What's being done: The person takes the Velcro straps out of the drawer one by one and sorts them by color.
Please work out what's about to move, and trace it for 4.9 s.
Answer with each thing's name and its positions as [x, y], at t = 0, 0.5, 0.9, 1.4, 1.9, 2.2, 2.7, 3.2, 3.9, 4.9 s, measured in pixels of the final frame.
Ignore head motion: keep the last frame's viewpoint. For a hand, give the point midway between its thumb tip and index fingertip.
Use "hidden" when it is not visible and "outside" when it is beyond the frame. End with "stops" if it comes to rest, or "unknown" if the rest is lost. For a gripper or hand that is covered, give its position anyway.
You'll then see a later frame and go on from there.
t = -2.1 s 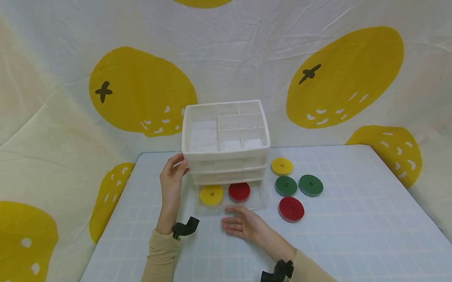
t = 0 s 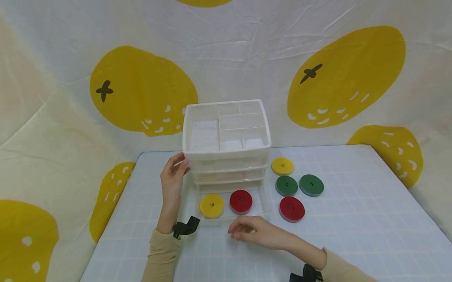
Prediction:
red Velcro strap roll: [241, 201] [241, 201] [241, 201] [241, 201] [241, 202] [241, 202] [242, 202] [245, 201] [252, 200] [289, 205]
right hand: [230, 237] [236, 225] [238, 210] [237, 205] [235, 208] [235, 209] [236, 209] [237, 207] [244, 206] [282, 209]

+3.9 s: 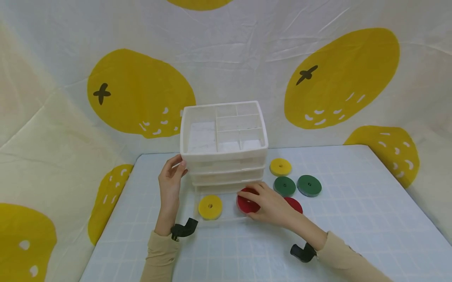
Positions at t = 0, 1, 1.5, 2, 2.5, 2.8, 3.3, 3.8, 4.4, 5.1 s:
red Velcro strap roll: [249, 201] [285, 206] [306, 209] [315, 209] stops
right hand: [242, 207] [279, 210] [301, 213] [310, 212] [312, 211] [312, 212] [312, 211] [312, 211] [306, 205] [285, 200]

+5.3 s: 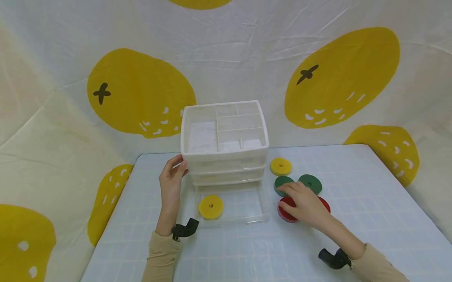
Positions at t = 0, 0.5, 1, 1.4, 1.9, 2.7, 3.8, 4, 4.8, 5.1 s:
yellow Velcro strap roll: [211, 207] [211, 207] [211, 207] [211, 207] [211, 207] [210, 208] [209, 204] [211, 203] [227, 203] [237, 203]
right hand: [279, 199] [255, 204] [235, 208] [221, 209] [209, 210] [202, 211] [203, 208] [205, 207] [221, 207] [232, 208]

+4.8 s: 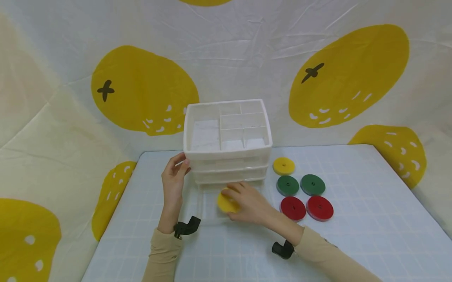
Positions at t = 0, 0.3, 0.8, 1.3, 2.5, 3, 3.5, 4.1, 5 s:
yellow Velcro strap roll: [229, 202] [239, 202] [260, 203] [277, 200] [302, 170] [305, 163] stops
right hand: [223, 205] [234, 207] [254, 207] [271, 203] [300, 170] [303, 164] [305, 161] [302, 164] [302, 168]

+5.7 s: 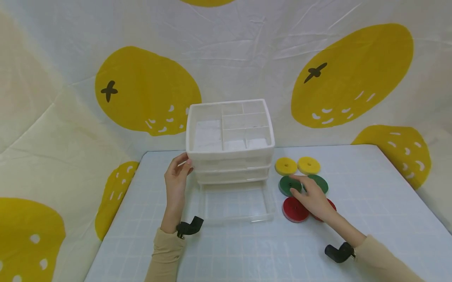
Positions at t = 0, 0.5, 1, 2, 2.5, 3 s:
right hand: [292, 185] [283, 206] [276, 226] [236, 227] [231, 219] [228, 202]

